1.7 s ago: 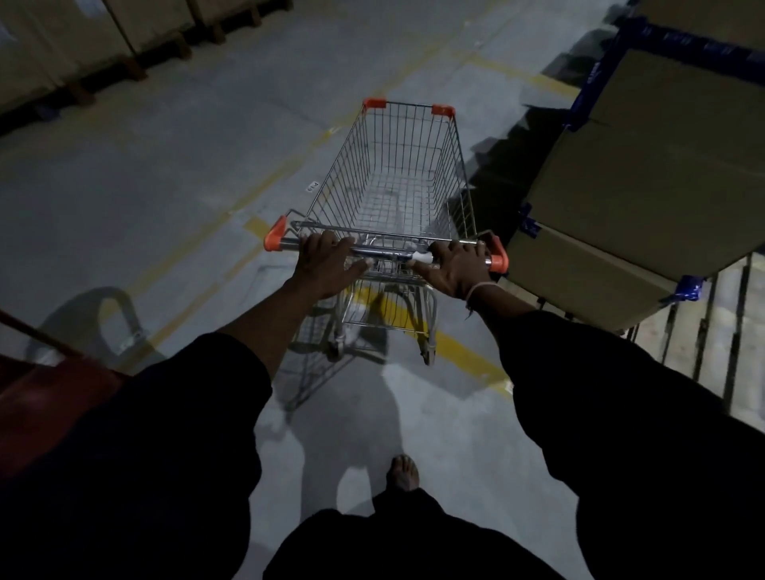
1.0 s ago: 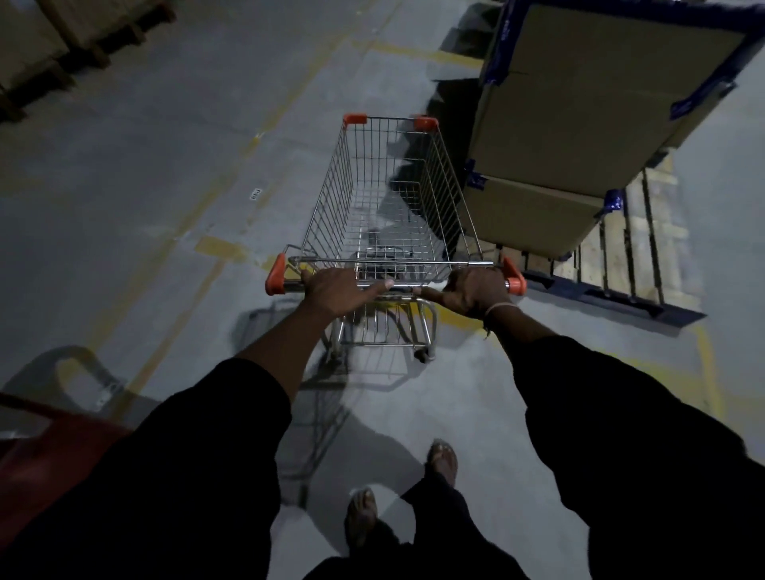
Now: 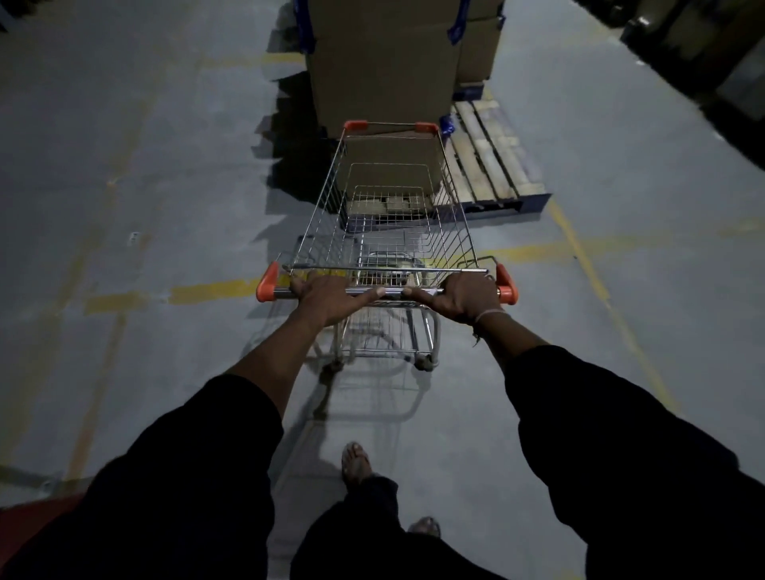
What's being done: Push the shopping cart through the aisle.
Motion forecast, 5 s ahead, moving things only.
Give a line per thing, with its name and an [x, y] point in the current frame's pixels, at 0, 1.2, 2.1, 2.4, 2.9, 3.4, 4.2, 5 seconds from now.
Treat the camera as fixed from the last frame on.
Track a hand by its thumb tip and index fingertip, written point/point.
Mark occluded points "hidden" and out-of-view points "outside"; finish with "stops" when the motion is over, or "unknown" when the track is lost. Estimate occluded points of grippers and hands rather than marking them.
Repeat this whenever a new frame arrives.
wire shopping cart with orange corners: [388, 213] [661, 260] outside outside outside outside hidden hidden
left hand: [381, 290]/[344, 298] [575, 306]/[532, 291] outside/[739, 381] outside outside outside unknown
right hand: [408, 295]/[459, 311] [596, 330]/[618, 386] outside outside outside outside unknown

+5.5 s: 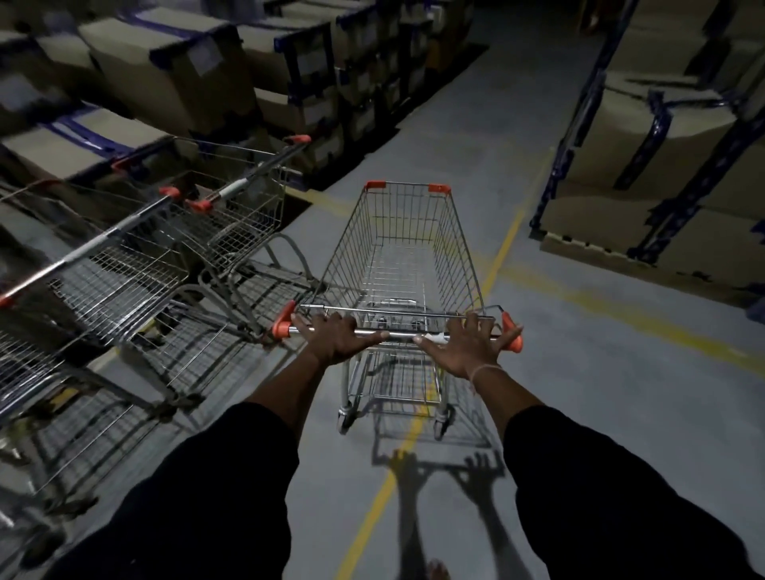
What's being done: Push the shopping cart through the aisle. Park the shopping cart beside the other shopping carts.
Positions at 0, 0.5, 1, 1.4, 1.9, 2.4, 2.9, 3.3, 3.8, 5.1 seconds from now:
wire shopping cart with orange corners: [402, 263] [418, 186] [415, 131] [409, 107] [393, 89] [359, 80] [336, 72] [328, 67] [336, 63] [329, 69]
left hand: [387, 333]/[352, 344] [410, 243]/[382, 258] [415, 176]/[389, 194] [420, 144]/[398, 165] [409, 125]/[393, 145] [380, 111]/[369, 127] [358, 103]/[349, 119] [349, 101]/[339, 120] [354, 96]/[346, 119] [349, 113]/[330, 112]
right hand: [417, 336]/[450, 323] [435, 239]/[459, 235] [433, 173]/[448, 179] [436, 141]/[444, 154] [422, 121]/[424, 126] [390, 107]/[389, 111] [367, 100]/[364, 103] [357, 99]/[356, 103] [363, 100]/[362, 103] [346, 110]/[338, 109]

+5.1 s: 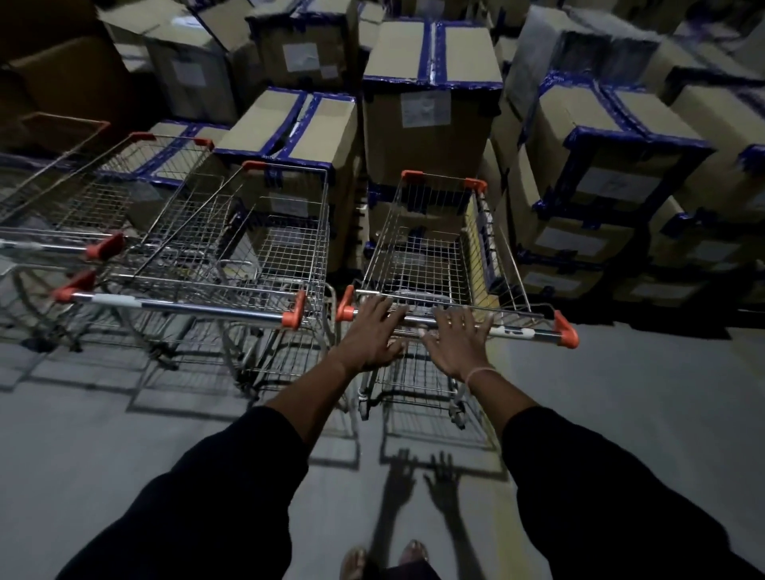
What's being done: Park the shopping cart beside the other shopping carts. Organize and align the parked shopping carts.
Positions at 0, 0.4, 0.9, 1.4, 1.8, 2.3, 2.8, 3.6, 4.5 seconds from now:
wire shopping cart with orange corners: [257, 245] [259, 245] [262, 246] [277, 252] [280, 248] [278, 248] stops
left hand: [407, 341]/[402, 305] [338, 313]/[332, 293] [300, 299]/[294, 310] [315, 319]/[306, 326] [330, 310]/[315, 324] [335, 314]/[323, 326] [315, 319]/[314, 300] [193, 323]/[192, 292] [40, 247]/[54, 243]
right hand: [421, 328]/[435, 308] [345, 311]/[351, 298] [348, 294]/[347, 289] [345, 311]/[347, 296] [344, 307]/[342, 298] [344, 303]/[343, 290] [321, 316]/[340, 293] [221, 320]/[242, 282] [52, 253]/[77, 238]

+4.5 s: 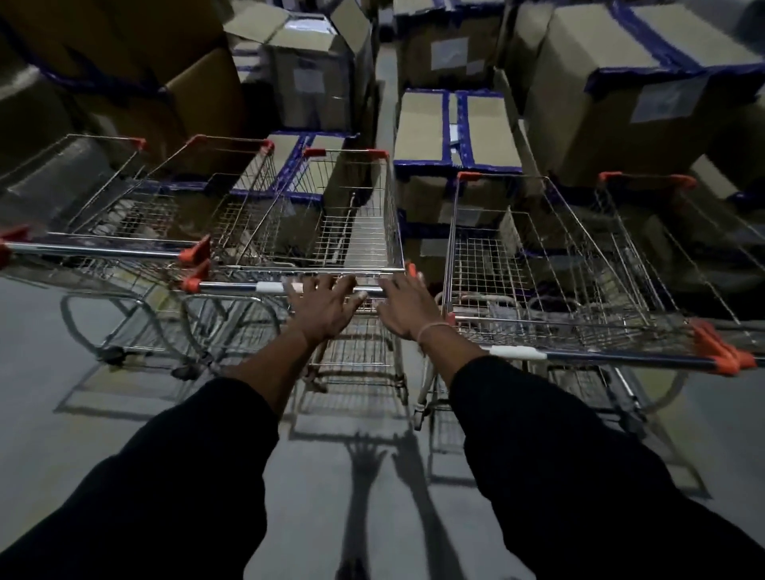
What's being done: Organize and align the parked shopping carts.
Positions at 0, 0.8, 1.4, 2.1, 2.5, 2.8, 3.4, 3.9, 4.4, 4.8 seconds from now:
wire shopping cart with orange corners: [335, 230] [324, 258] [329, 258] [354, 252] [348, 254] [341, 259] [338, 256] stops
left hand: [362, 293]/[351, 285] [360, 339]/[349, 332] [357, 346]/[349, 342] [381, 336]/[371, 333] [380, 340]/[368, 339] [400, 353]/[401, 336] [437, 350]/[425, 336] [431, 355]/[416, 328] [398, 355]/[391, 316] [318, 331]/[312, 296]
right hand: [376, 299]/[383, 278] [368, 342]/[381, 329] [363, 351]/[380, 348] [389, 340]/[405, 337] [387, 351]/[401, 340] [429, 372]/[449, 330] [448, 365]/[453, 319] [438, 357]/[454, 315] [409, 345]/[418, 310] [336, 324]/[348, 289]

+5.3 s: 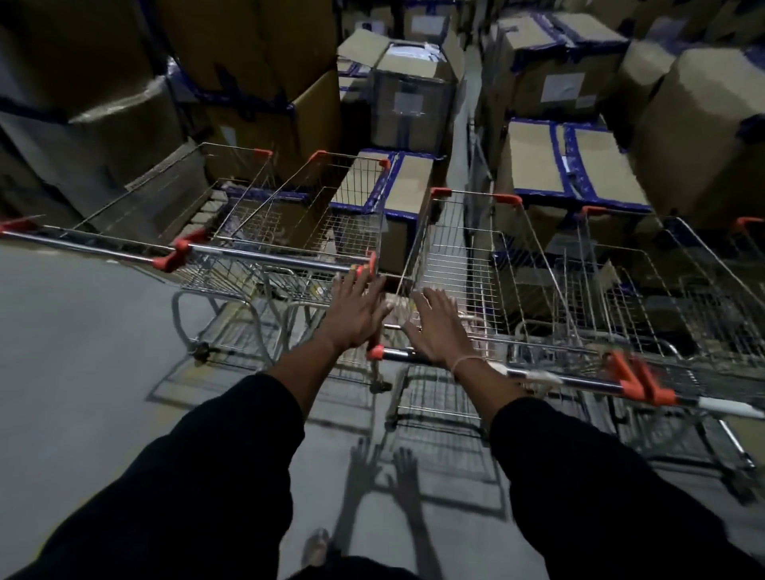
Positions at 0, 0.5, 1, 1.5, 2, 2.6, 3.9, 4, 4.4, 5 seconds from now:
wire shopping cart with orange corners: [484, 287] [484, 287] [484, 287] [484, 287] [470, 289] [471, 275] stops
wire shopping cart with orange corners: [320, 218] [310, 211] [313, 232] [299, 253] [305, 259] [311, 251] [320, 248] stops
left hand: [388, 302]/[382, 274] [318, 271]/[310, 259] [321, 301]/[303, 293] [319, 329]/[301, 324] [320, 334]/[307, 331] [372, 334]/[369, 316] [367, 335]/[360, 300] [373, 335]/[364, 297] [411, 366]/[414, 322] [517, 387]/[531, 344]
right hand: [405, 318]/[416, 291] [339, 283]/[347, 259] [332, 303]/[351, 284] [333, 331]/[347, 306] [365, 359]/[393, 344] [380, 338]/[387, 323] [400, 344]/[417, 318] [402, 344]/[421, 319] [452, 359]/[477, 332] [531, 379]/[555, 349]

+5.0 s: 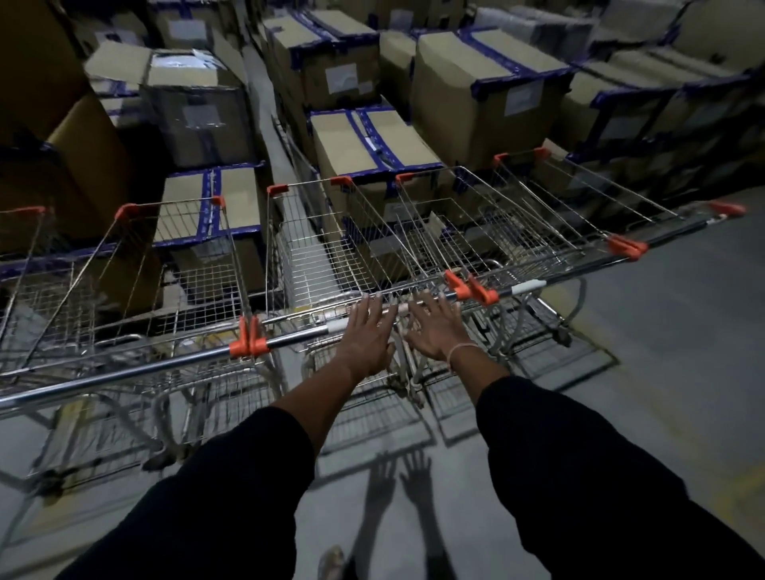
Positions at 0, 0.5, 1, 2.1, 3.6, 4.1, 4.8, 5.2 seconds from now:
wire shopping cart with orange corners: [472, 233] [474, 233] [482, 235] [491, 233] [461, 241] stops
wire shopping cart with orange corners: [329, 263] [333, 259] [356, 256] [355, 263] [327, 269] [327, 263] [311, 268] [311, 268]
wire shopping cart with orange corners: [155, 299] [155, 299] [155, 299] [155, 299] [157, 297] [149, 292] [121, 290] [121, 290]
left hand: [397, 338]/[393, 300] [463, 305]/[454, 275] [483, 294]/[456, 269] [477, 296]/[452, 275] [265, 363]/[251, 326] [256, 347]/[242, 321] [197, 365]/[180, 330] [64, 372]/[47, 339]
right hand: [404, 327]/[412, 296] [483, 288]/[480, 272] [481, 276]/[467, 273] [472, 277]/[460, 277] [278, 359]/[281, 339] [275, 343]/[282, 330] [188, 351]/[205, 319] [62, 358]/[80, 327]

